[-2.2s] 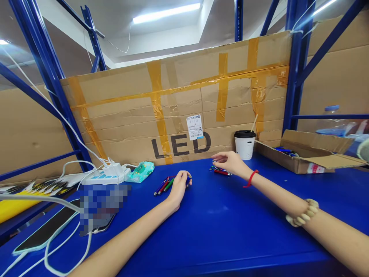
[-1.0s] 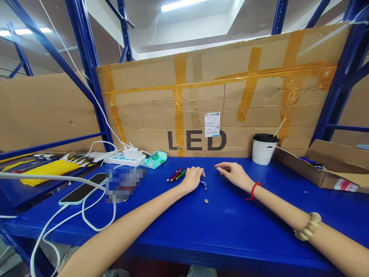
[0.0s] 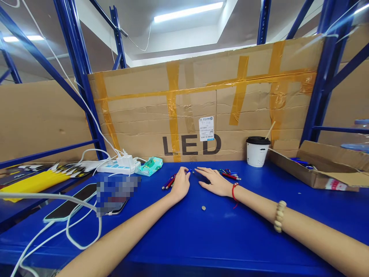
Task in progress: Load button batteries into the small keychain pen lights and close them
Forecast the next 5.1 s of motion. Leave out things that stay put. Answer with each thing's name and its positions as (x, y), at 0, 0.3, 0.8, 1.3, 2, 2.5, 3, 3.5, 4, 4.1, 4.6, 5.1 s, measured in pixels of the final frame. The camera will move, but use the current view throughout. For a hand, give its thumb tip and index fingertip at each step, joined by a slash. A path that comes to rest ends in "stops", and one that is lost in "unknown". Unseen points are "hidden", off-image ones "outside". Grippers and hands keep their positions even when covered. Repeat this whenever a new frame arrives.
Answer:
blue keychain pen light: (186, 173) (181, 166) (188, 166) (200, 176) (199, 178) (198, 178) (193, 174) (192, 173) (195, 173) (195, 173) (197, 174) (198, 175)
silver button battery: (204, 208) (204, 208) (204, 208) (204, 208) (204, 208) (204, 208) (204, 208) (204, 208) (204, 208) (204, 208) (204, 208) (204, 189)
left hand: (188, 172)/(189, 171) (182, 166)/(183, 165) (191, 168)/(191, 165) (203, 178)/(205, 177) (203, 180)/(205, 180) (201, 179)/(203, 177) (199, 175)/(199, 174) (197, 173)/(194, 165) (199, 174)/(198, 170) (198, 173)/(197, 169) (200, 176)/(203, 174) (200, 177)/(205, 172)
right hand: (199, 181)/(194, 170) (187, 174)/(183, 172) (194, 178)/(194, 178) (206, 184)/(203, 181) (205, 177)/(203, 172) (206, 177)/(203, 176) (201, 208)/(199, 203) (205, 191)/(204, 192) (205, 184)/(205, 181) (208, 180)/(208, 177) (207, 175)/(205, 171) (206, 188)/(204, 189)

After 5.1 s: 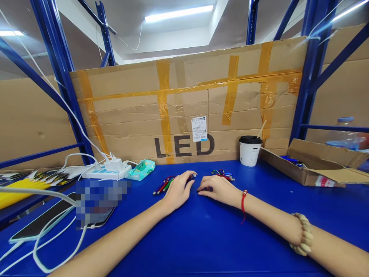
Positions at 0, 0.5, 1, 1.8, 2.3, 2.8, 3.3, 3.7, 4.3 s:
silver button battery: (198, 192) (202, 185) (200, 176) (196, 180) hidden hidden hidden hidden hidden
small pen light end cap: (207, 185) (207, 185) (207, 185) hidden hidden (206, 178) (202, 175) (204, 171) (203, 170)
right hand: (199, 192)/(197, 193) (204, 185)/(200, 187) (202, 176)/(198, 176) (198, 182)/(198, 180) (207, 184)/(207, 182) (205, 181)/(201, 176) (202, 174)/(200, 171) (203, 173)/(201, 169) (204, 170)/(202, 170)

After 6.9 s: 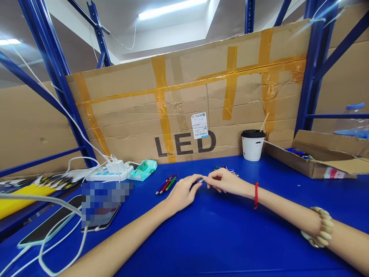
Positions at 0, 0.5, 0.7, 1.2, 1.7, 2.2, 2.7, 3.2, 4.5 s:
small pen light end cap: (203, 178) (204, 180) (205, 182) (206, 187) (204, 183) stops
left hand: (201, 183)/(206, 180) (200, 183)/(206, 181) (201, 185)/(205, 185) (202, 188)/(201, 192) (203, 188)/(202, 189) stops
right hand: (202, 179)/(208, 188) (206, 180)/(206, 180) (205, 181)/(208, 182) stops

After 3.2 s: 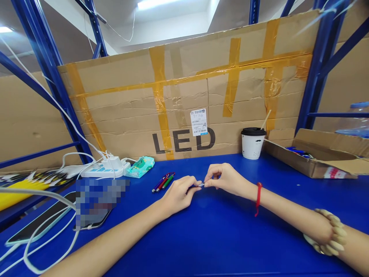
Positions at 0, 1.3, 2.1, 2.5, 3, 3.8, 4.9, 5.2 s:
blue keychain pen light: (197, 185) (197, 184) (197, 182) (195, 180) (195, 177) (196, 184) (195, 183) (195, 179)
small pen light end cap: (203, 185) (203, 182) (201, 181) (200, 178) (201, 177) (201, 183) (202, 183) (200, 178)
left hand: (198, 187)/(199, 189) (201, 188)/(200, 187) (199, 187)/(200, 188) (199, 182)/(203, 177) (197, 179)/(201, 176) (198, 186)/(198, 188) (201, 186)/(203, 181) (198, 180)/(203, 179)
right hand: (204, 184)/(206, 186) (205, 182)/(205, 184) (200, 182)/(207, 187) (200, 178)/(205, 185) (204, 177)/(202, 175) (205, 179)/(205, 183) (201, 186)/(205, 188) (203, 182)/(203, 176)

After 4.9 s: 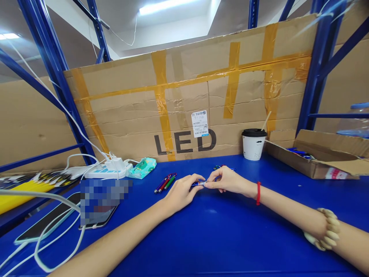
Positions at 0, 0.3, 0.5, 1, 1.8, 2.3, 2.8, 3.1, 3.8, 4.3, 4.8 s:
left hand: (202, 186)/(205, 182) (200, 181)/(204, 180) (200, 181)/(204, 180) (201, 183)/(204, 182) (201, 187)/(200, 191) (202, 189)/(201, 190) (204, 188)/(206, 185) (204, 188)/(204, 191) (201, 191)/(201, 193) (202, 186)/(204, 189) (200, 181)/(198, 182)
right hand: (203, 186)/(206, 189) (204, 183)/(205, 177) (205, 180)/(204, 178) (208, 178)/(208, 181) (205, 185)/(208, 186) (205, 189)/(208, 187) (206, 188)/(208, 186) (205, 185)/(209, 186) (202, 187)/(211, 200) (201, 183)/(208, 194) (218, 155)/(217, 159)

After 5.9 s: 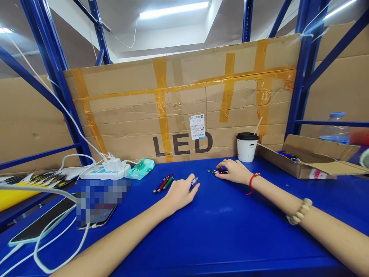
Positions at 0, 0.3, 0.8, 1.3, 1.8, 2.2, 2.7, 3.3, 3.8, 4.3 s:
blue keychain pen light: (194, 182) (194, 184) (195, 185) (195, 187) (191, 184) (182, 175) (188, 185) stops
small blue pen light part with keychain clasp: hidden hidden hidden (224, 169) (224, 171) (212, 166) (197, 176) (201, 176) (200, 173) (199, 176)
left hand: (199, 184)/(194, 184) (197, 185)/(195, 186) (196, 186)/(195, 186) (201, 186)/(194, 193) (199, 182)/(189, 193) (190, 170)/(185, 183) (195, 170)/(200, 188) (195, 169)/(196, 184) stops
right hand: (216, 174)/(217, 170) (214, 176)/(214, 163) (218, 165)/(220, 160) (222, 171)/(226, 172) (220, 174)/(228, 177) (210, 166)/(211, 169) (196, 176)/(197, 176) (196, 178)/(198, 179) (201, 166)/(199, 175) (200, 167)/(199, 177)

